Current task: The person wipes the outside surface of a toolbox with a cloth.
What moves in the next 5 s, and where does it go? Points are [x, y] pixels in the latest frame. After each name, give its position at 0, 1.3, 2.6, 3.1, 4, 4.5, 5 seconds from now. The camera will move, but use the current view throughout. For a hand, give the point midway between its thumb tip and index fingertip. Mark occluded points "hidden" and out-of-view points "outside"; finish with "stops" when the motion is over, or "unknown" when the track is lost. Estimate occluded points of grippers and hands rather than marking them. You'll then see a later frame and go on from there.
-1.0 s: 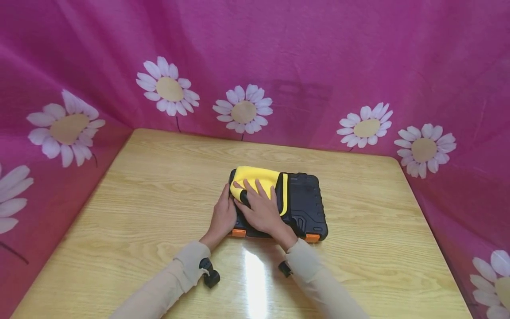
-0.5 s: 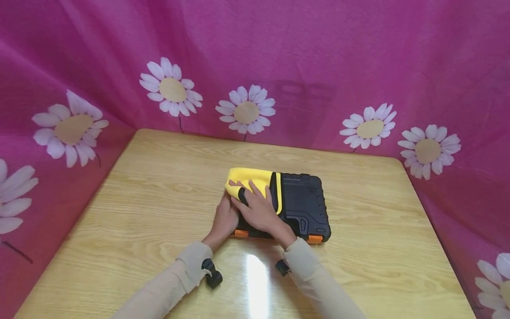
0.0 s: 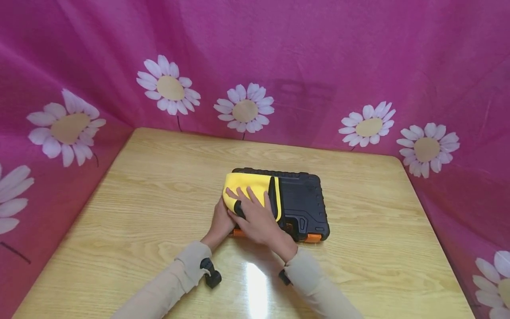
yellow cloth with black trim: [253, 195] [287, 194] [293, 198] [256, 208] [295, 206] [313, 207] [327, 205]
left hand: [242, 194] [236, 186] [235, 186] [240, 189] [236, 187] stops
right hand: [232, 199] [267, 199] [277, 195] [238, 212] [274, 214] [292, 212] [312, 211]

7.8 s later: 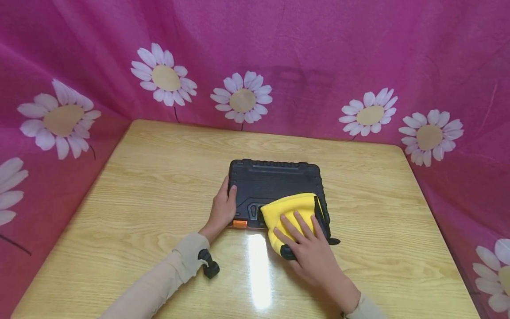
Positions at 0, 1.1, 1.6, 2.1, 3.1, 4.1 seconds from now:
yellow cloth with black trim: [294, 222] [322, 226] [331, 227] [334, 219] [365, 216] hidden
right hand: [283, 240] [312, 244] [322, 243] [329, 226] [373, 203] unknown

